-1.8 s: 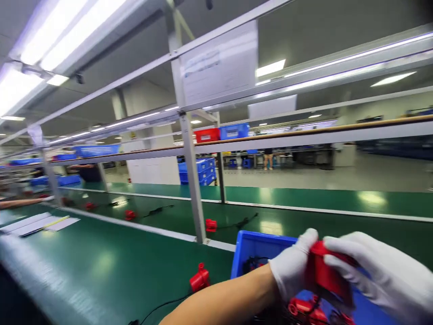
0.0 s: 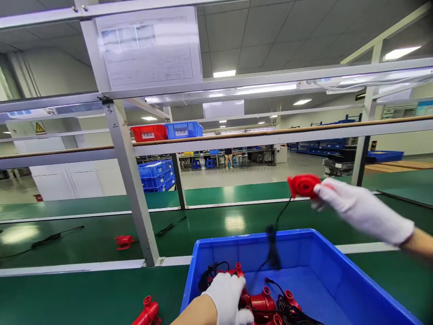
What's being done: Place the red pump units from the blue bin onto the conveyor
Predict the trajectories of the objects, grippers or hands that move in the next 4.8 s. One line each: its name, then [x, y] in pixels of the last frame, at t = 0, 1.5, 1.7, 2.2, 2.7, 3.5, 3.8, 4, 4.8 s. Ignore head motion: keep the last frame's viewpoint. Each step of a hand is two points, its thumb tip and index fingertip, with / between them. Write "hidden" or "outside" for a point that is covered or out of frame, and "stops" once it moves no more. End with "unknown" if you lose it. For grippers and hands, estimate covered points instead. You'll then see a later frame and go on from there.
red pump with black cord: [304, 186] [177, 243] stops
red pump with black cord: hidden [262, 305] [262, 305] [260, 291] [259, 270] [260, 268] [260, 272] [255, 284] [285, 225]
left hand: [252, 312]/[245, 281] [252, 314]/[244, 304] [252, 314]/[244, 305] [249, 249]/[245, 238] [246, 241]/[272, 263] [239, 244]/[270, 251] [241, 244]/[271, 260] [244, 248]/[268, 258] [249, 258]/[249, 246]
right hand: [315, 189]/[317, 201] [241, 228]/[249, 230] [258, 283]/[266, 279] unknown

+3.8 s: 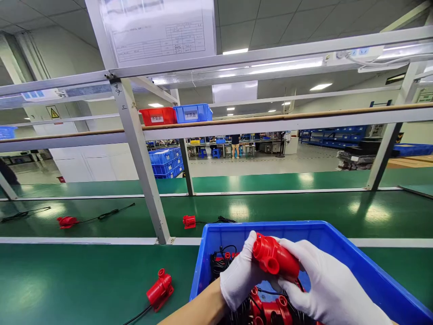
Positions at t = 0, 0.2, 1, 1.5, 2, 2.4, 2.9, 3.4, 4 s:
red pump with black cord: [275, 257] [270, 268] [306, 213] [330, 169] [302, 216] stops
red pump with black cord: hidden hidden hidden hidden hidden hidden [282, 226] [273, 243] [282, 271]
left hand: [253, 229]/[283, 247] [256, 234]/[279, 245] [259, 243]/[258, 232] unknown
right hand: [285, 277]/[273, 244] [290, 283]/[271, 253] [314, 198]/[314, 221] [331, 166]/[341, 174] [305, 200]/[312, 201] [290, 282]/[296, 278] [293, 223]/[286, 216] [276, 252]/[273, 240] [285, 297]/[276, 261]

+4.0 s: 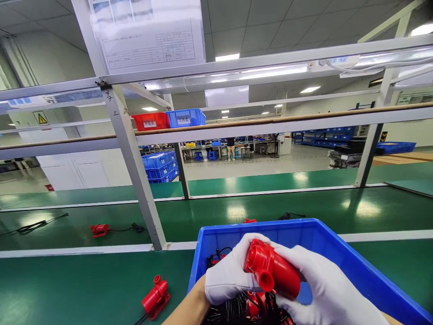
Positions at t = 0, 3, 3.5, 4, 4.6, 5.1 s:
red pump with black cord: [328, 320] [328, 320] [328, 320] [328, 320] [268, 232] [266, 229]

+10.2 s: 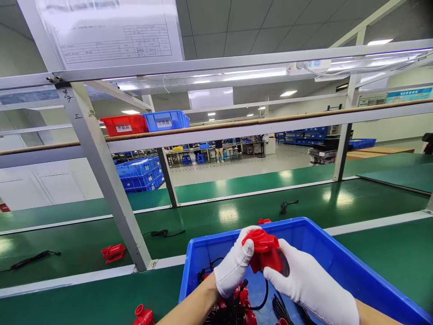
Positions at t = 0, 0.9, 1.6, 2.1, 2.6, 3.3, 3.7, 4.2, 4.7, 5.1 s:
red pump with black cord: [264, 250] hidden [289, 218] [327, 155] [314, 208] [293, 218] stops
red pump with black cord: hidden hidden hidden hidden hidden outside [272, 267] [266, 248] [273, 253] [274, 270]
left hand: [252, 240]/[262, 232] [260, 247]/[273, 240] [257, 243]/[265, 240] [270, 267]/[267, 250] [267, 271]/[265, 257] [271, 272]/[265, 264] [267, 257]/[269, 256] [259, 243]/[262, 234] [269, 269]/[267, 232] [261, 258]/[279, 250]
right hand: [267, 268]/[269, 260] [283, 269]/[273, 258] [292, 221]/[299, 244] [326, 158]/[333, 160] [311, 207]/[317, 207] outside/[285, 322] [279, 261]/[276, 263] [270, 260]/[268, 248] [285, 271]/[273, 249] [295, 279]/[275, 256]

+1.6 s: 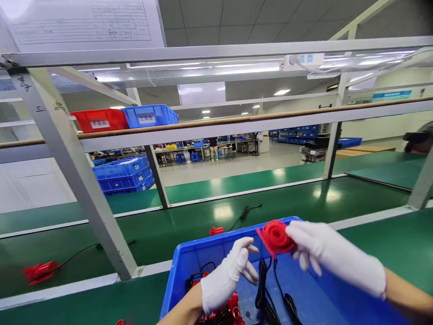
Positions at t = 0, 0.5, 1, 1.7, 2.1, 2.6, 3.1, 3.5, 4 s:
red pump with black cord: [277, 237] [319, 155] [306, 209] [285, 226] stops
red pump with black cord: hidden hidden hidden outside [263, 273] [257, 253] [264, 260] [265, 278] [256, 268]
left hand: [246, 251]/[256, 246] [261, 274]/[258, 255] [258, 278]/[256, 262] [262, 280]/[257, 270] [258, 265]/[260, 262] [248, 252]/[252, 240] [257, 285]/[258, 239] [249, 272]/[270, 259] [246, 246]/[260, 248]
right hand: [284, 226]/[291, 249] [318, 158]/[324, 159] [303, 207]/[308, 207] outside [270, 269]/[268, 270] [261, 270]/[259, 254] [276, 281]/[264, 258] [287, 290]/[266, 265] [281, 273]/[270, 260]

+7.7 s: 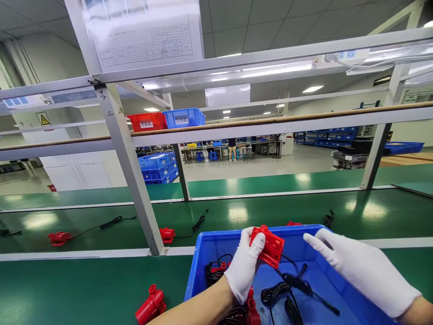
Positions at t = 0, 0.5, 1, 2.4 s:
red pump with black cord: [267, 246] [285, 243] [288, 255] [286, 267]
left hand: [263, 234]/[264, 234] [275, 250]/[276, 237] [284, 261]/[291, 244] [281, 276]/[273, 250]
right hand: [302, 236]/[311, 248] [287, 253]/[282, 241] [291, 272]/[287, 240] [294, 289]/[304, 299]

